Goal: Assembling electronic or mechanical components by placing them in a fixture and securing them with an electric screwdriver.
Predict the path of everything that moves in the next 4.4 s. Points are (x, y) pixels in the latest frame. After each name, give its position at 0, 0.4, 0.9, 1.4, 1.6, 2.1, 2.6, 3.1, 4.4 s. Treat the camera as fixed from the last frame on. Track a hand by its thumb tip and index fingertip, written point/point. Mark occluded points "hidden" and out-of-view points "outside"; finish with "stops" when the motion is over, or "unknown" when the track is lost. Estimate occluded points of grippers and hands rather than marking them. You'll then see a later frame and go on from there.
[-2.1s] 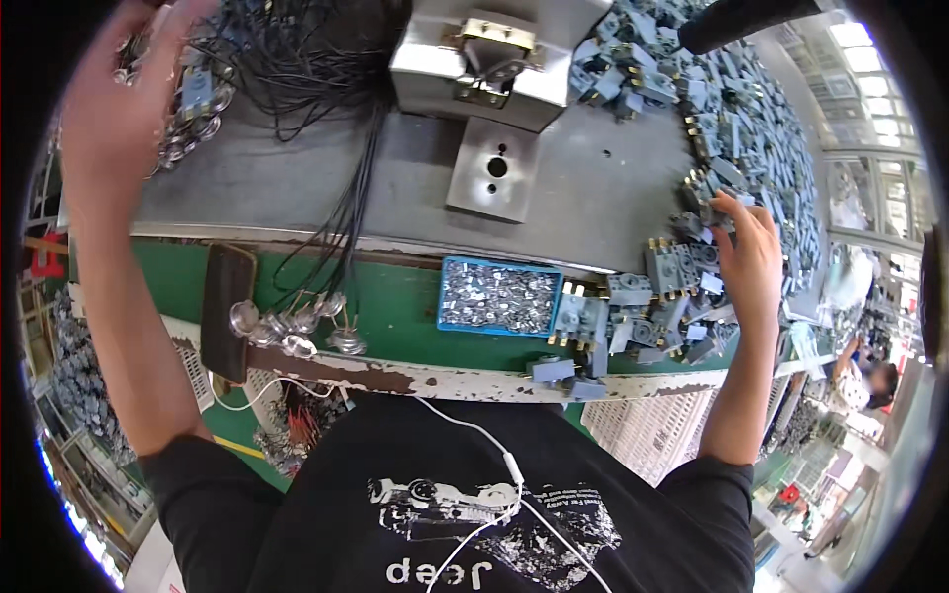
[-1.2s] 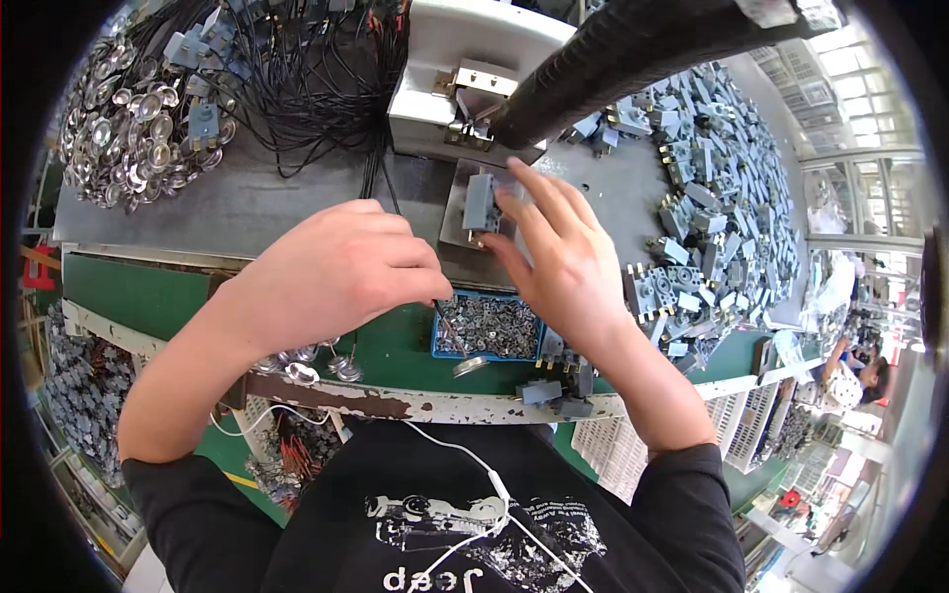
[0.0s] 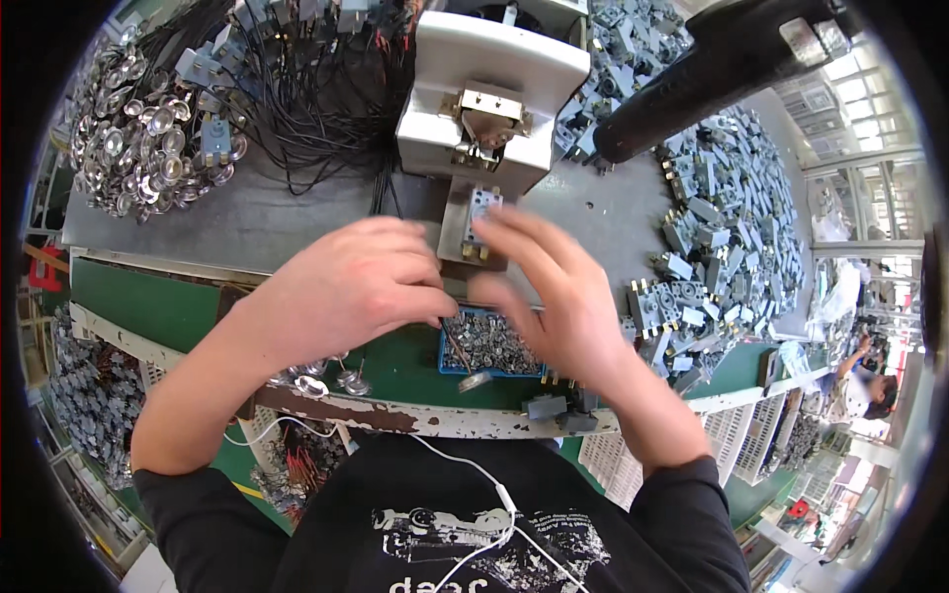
black electric screwdriver: (719, 74) (719, 74) (719, 74) (719, 74) (719, 74) (719, 74) (719, 74) (719, 74) (649, 10)
metal disc with black lead: (474, 381) (564, 327) (545, 269) (561, 242) (549, 264) (546, 298) (499, 291) (496, 194) (484, 215)
left hand: (428, 316)/(443, 302) (465, 325)/(487, 303) (434, 282)/(459, 258) (496, 298)/(490, 286) (477, 279)/(479, 265) (452, 276)/(490, 281) (443, 320)/(459, 325) (473, 238)/(472, 199) (470, 241)/(469, 223)
right hand: (476, 294)/(480, 223) (524, 346)/(538, 308) (526, 286)/(520, 226) (586, 245)/(565, 213) (576, 246)/(543, 223) (532, 322)/(517, 276) (504, 298)/(476, 269) (619, 208)/(612, 170) outside

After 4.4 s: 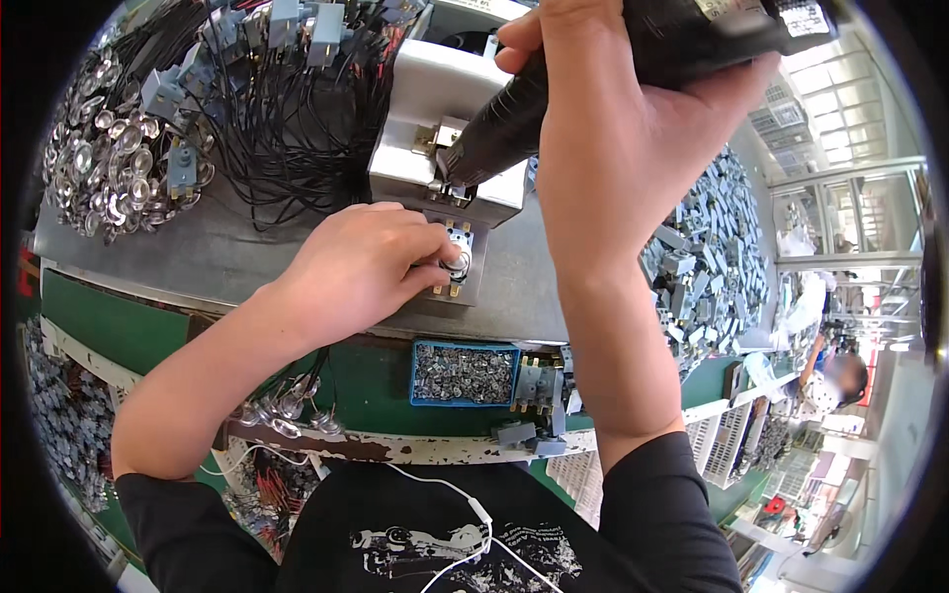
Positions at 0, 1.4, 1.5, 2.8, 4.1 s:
black electric screwdriver: (638, 52) (660, 116) (657, 116) (612, 159) (595, 148)
left hand: (440, 278)/(439, 259) (436, 278)/(437, 257) (436, 279)/(437, 258) (437, 381)/(441, 375) (439, 280)/(440, 274)
right hand: outside (524, 82)/(568, 52) (521, 82)/(565, 53) (625, 129)/(657, 84) (680, 101)/(727, 64)

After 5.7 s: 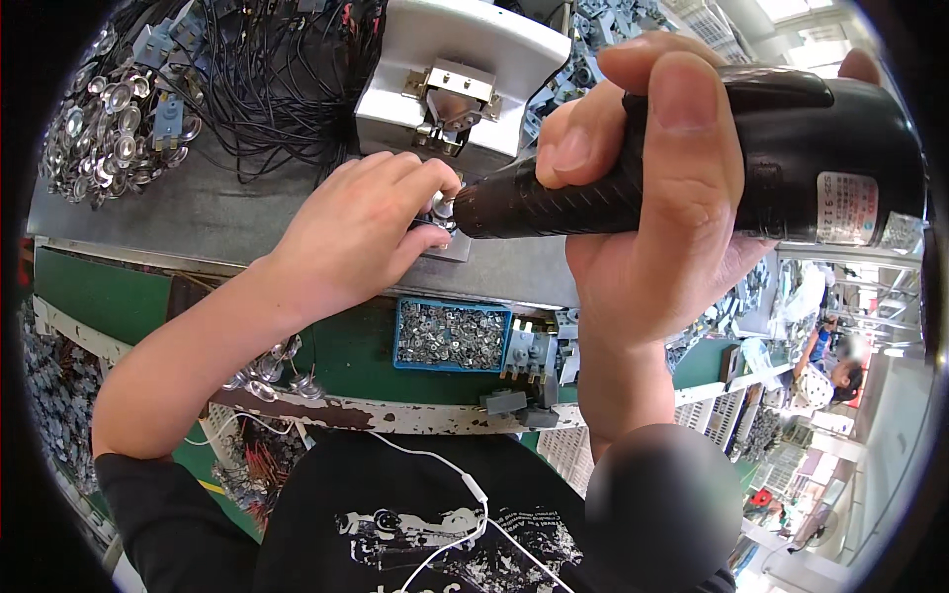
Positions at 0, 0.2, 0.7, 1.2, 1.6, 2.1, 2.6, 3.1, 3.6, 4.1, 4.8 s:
black electric screwdriver: (719, 166) (701, 157) (693, 136) (670, 114) (640, 113) (655, 43) (693, 94) stops
blue-grey thermostat housing: (442, 219) (442, 219) (442, 219) (442, 219) (442, 219) (444, 232) (200, 5) (158, 52) stops
blue-grey thermostat housing: hidden hidden hidden hidden hidden hidden (641, 221) (602, 232) (436, 218) (441, 204) (445, 206)
metal disc with black lead: hidden hidden hidden hidden hidden hidden (302, 379) (302, 379) (395, 419) (390, 424) (404, 397)
left hand: (436, 235)/(448, 190) (435, 235)/(449, 190) (438, 236)/(449, 189) (440, 237)/(445, 189) (440, 229)/(450, 182) (392, 217)/(431, 181) (146, 47)/(158, 6) (289, 326)/(297, 317) (349, 333)/(364, 328) (346, 338)/(368, 327) (272, 349)/(309, 343)
right hand: (686, 104)/(611, 55) (608, 64)/(727, 18) (614, 56)/outside (550, 77)/outside (497, 81)/(497, 45) (663, 70)/(764, 34) (634, 232)/(644, 206) (619, 235)/(611, 172) (433, 261)/(450, 182) (441, 245)/(461, 182) (385, 354)/(366, 312)

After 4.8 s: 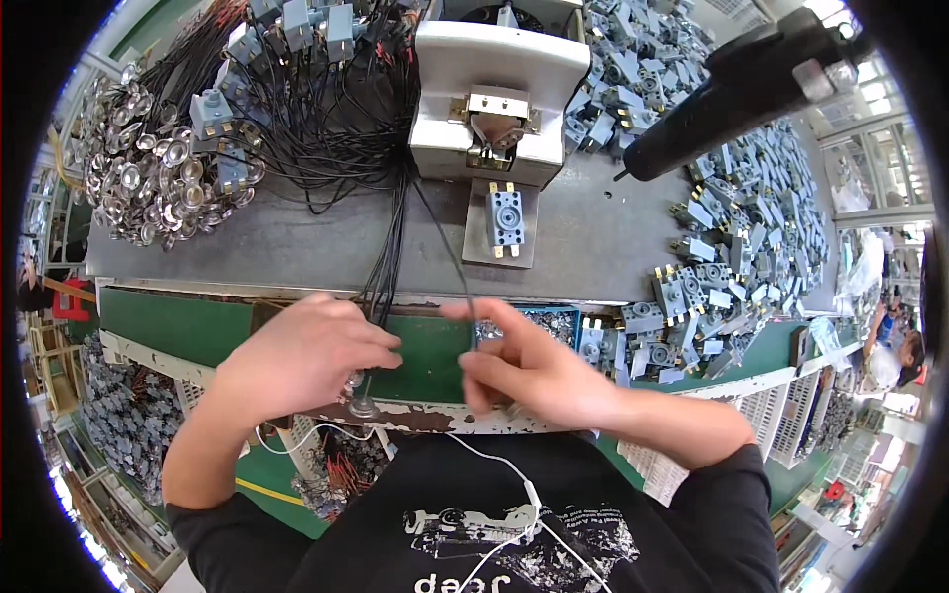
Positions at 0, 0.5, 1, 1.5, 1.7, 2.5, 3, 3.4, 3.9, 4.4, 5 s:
black electric screwdriver: (734, 96) (734, 96) (734, 96) (734, 96) (734, 96) (734, 96) (734, 96) (734, 96) (670, 92) (653, 41) (605, 8)
metal disc with black lead: (482, 397) (524, 350) (568, 299) (591, 259) (600, 218) (555, 289) (504, 304) (502, 219) (503, 223) stops
left hand: (355, 360)/(391, 351) (439, 292)/(456, 273) (433, 294)/(444, 277) (475, 271)/(482, 251) (487, 278)/(491, 263) (468, 282)/(502, 285) (470, 323)/(487, 302) (472, 242)/(489, 212) (486, 240)/(482, 223) (493, 250)/(487, 224) (496, 248)/(488, 224)
right hand: (462, 357)/(442, 320) (539, 323)/(509, 269) (531, 283)/(510, 226) (567, 271)/(570, 227) (593, 239)/(593, 189) (543, 321)/(525, 269) (530, 321)/(515, 281) (795, 174)/(806, 86) (767, 38)/(783, 9) outside outside

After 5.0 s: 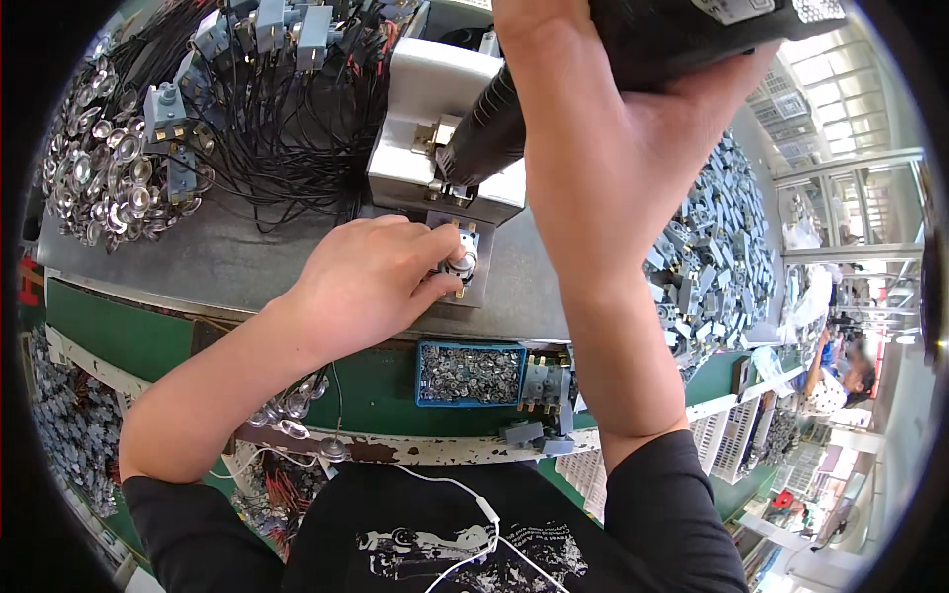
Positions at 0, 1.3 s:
black electric screwdriver: (608, 52) (652, 98)
right hand: outside (485, 96)/(600, 18)

